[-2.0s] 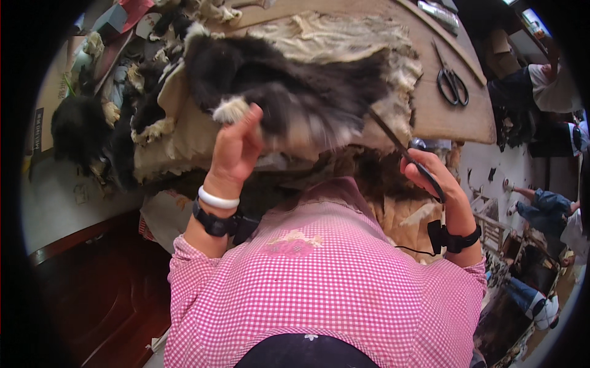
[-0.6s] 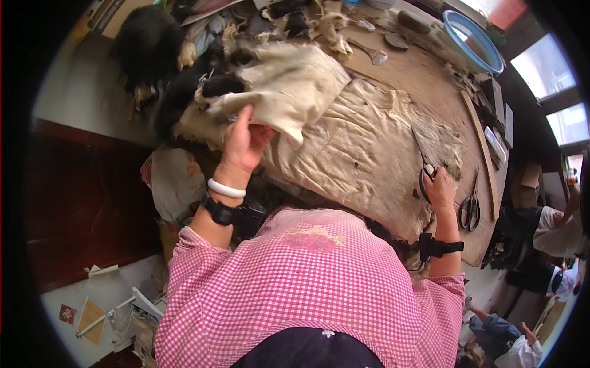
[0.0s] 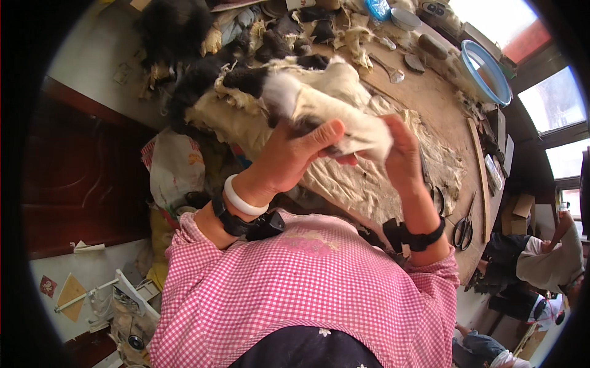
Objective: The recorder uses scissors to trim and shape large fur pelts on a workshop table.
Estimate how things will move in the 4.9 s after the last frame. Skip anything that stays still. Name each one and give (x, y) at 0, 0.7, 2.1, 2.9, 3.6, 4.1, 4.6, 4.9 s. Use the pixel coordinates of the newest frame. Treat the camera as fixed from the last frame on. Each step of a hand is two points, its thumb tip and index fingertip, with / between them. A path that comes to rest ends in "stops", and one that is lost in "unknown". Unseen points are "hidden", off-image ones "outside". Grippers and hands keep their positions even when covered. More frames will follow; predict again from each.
black-and-white fur pelt: (309, 106) (327, 130) (343, 145) (355, 152) (354, 158) (350, 159) (357, 155) (357, 152)
large black-handled scissors: (428, 179) (428, 179) (428, 179) (428, 179) (425, 182) (426, 194) (403, 210) (403, 210)
left hand: (338, 125)/(354, 120) (361, 183)/(360, 148) (351, 186)/(364, 176) (372, 191)/(363, 183) (370, 188)/(364, 186) (365, 195)/(368, 188) (368, 193)/(374, 187) (370, 194)/(377, 187)
right hand: (374, 146)/(372, 125) (393, 180)/(390, 165) (392, 209)/(384, 191) (385, 196)/(389, 191) (417, 187)/(422, 184) (417, 209)/(429, 204) (396, 236)/(422, 213) (395, 236)/(423, 217)

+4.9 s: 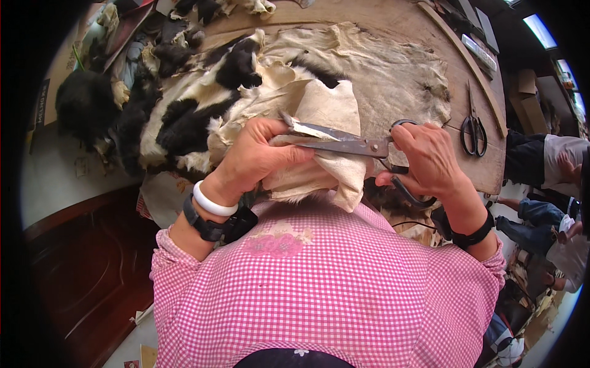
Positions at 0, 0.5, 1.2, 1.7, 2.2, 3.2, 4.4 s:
black-and-white fur pelt: (267, 115) (268, 112) (257, 97) (256, 112) (255, 120) (244, 124) (234, 121)
large black-handled scissors: (373, 147) (414, 145) (363, 132) (365, 129) (365, 140) (356, 147) (329, 141)
left hand: (311, 155)/(319, 140) (313, 152)/(318, 137) (300, 146)/(294, 129) (285, 146)/(263, 141) (291, 158)/(293, 148) (288, 163)/(294, 151) (294, 170)/(293, 155)
right hand: (375, 186)/(406, 145) (394, 165)/(423, 145) (359, 157)/(370, 152) (357, 152)/(370, 149) (360, 162)/(375, 158) (370, 184)/(387, 132) (348, 176)/(363, 121)

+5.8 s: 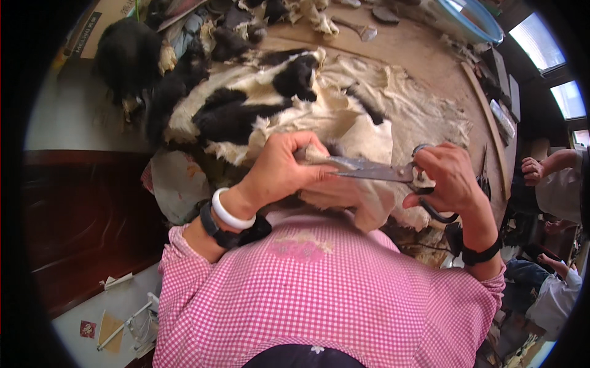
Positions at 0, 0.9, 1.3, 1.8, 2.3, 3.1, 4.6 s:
black-and-white fur pelt: (295, 124) (295, 128) (293, 128) (295, 127) (296, 122) (305, 122) (308, 138)
large black-handled scissors: (398, 173) (380, 176) (378, 175) (407, 172) (390, 178) (386, 176) (401, 205)
left hand: (333, 170)/(326, 161) (341, 186)/(331, 169) (342, 185)/(333, 169) (327, 180)/(318, 170) (338, 176)/(354, 163) (332, 173)/(342, 164) (332, 195)/(350, 186)
right hand: (404, 209)/(429, 172) (388, 213)/(410, 178) (379, 212)/(409, 179) (384, 198)/(402, 184) (382, 201)/(391, 185) (376, 195)/(391, 182) (390, 232)/(424, 204)

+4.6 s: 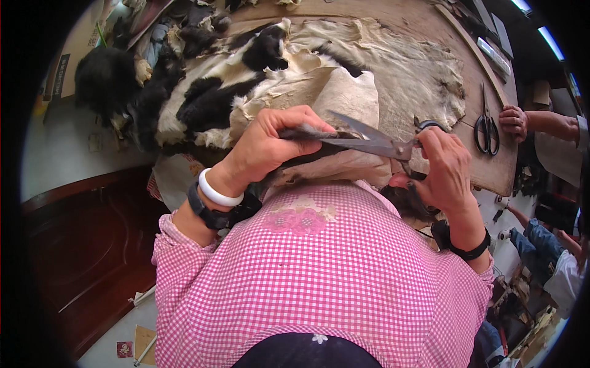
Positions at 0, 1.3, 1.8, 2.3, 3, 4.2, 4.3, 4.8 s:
black-and-white fur pelt: (275, 97) (275, 92) (273, 86) (298, 107) (270, 104) (269, 105) (271, 104) (272, 101)
large black-handled scissors: (396, 150) (382, 144) (405, 132) (382, 133) (390, 134) (389, 156) (382, 155) (409, 132)
left hand: (315, 150)/(331, 136) (319, 150)/(328, 136) (319, 143)/(318, 133) (291, 122)/(301, 100) (308, 161)/(319, 141) (311, 161)/(321, 138) (314, 164)/(324, 140) (315, 162)/(325, 143)
right hand: (391, 182)/(423, 145) (380, 185)/(414, 146) (391, 159)/(403, 138) (376, 156)/(379, 144) (384, 181)/(408, 141) (386, 193)/(418, 155) (377, 190)/(414, 148) (399, 159)/(431, 141)

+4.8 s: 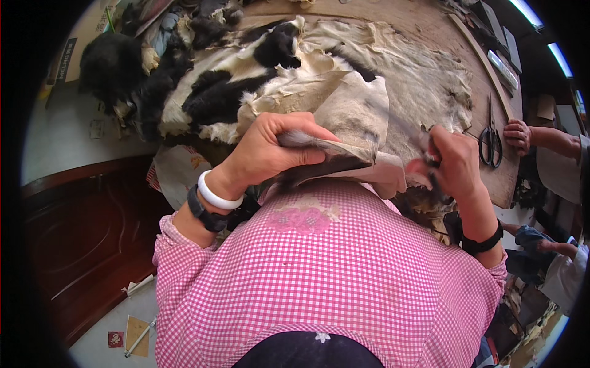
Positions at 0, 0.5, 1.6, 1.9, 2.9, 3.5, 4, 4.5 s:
black-and-white fur pelt: (286, 99) (300, 91) (287, 97) (276, 88) (307, 100) (300, 80) (300, 101) (305, 83)
large black-handled scissors: (417, 140) (432, 123) (439, 98) (439, 98) (439, 98) (439, 98) hidden hidden
left hand: (325, 163)/(335, 145) (292, 122)/(302, 103) (213, 69)/(216, 62) (308, 133)/(306, 100) (247, 90)/(245, 84) (191, 68)/(190, 62) (217, 159)/(221, 139) (202, 125)/(189, 112)
right hand: (405, 166)/(438, 150) (423, 131)/(447, 130) (370, 125)/(370, 112) (373, 120)/(358, 106) (461, 113)/(460, 99) (450, 139)/(448, 141) (412, 89)/(422, 67) (460, 49)/(463, 38)

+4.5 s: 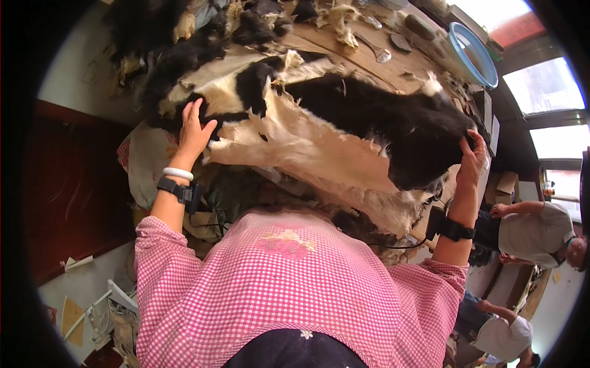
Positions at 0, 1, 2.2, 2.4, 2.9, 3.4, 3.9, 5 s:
black-and-white fur pelt: (323, 120) (320, 104) (339, 46) stops
large black-handled scissors: hidden hidden (427, 166) (425, 170) (426, 174) (426, 174) (426, 174) (453, 220)
smaller black-handled scissors: (458, 205) (458, 205) (458, 205) (458, 205) (455, 200) (456, 194) (442, 100) (446, 98)
left hand: (210, 119)/(203, 100) (245, 107)/(239, 91) (254, 121)/(251, 94) (251, 118)/(248, 93) (240, 129)/(237, 108) (240, 133)/(239, 111) unknown
right hand: (460, 137)/(465, 130) (426, 166)/(432, 159) (421, 193)/(431, 187) (420, 188)/(430, 187) (441, 210)/(451, 211) (449, 205)/(455, 208) (441, 112)/(448, 111) (448, 225)/(455, 225)

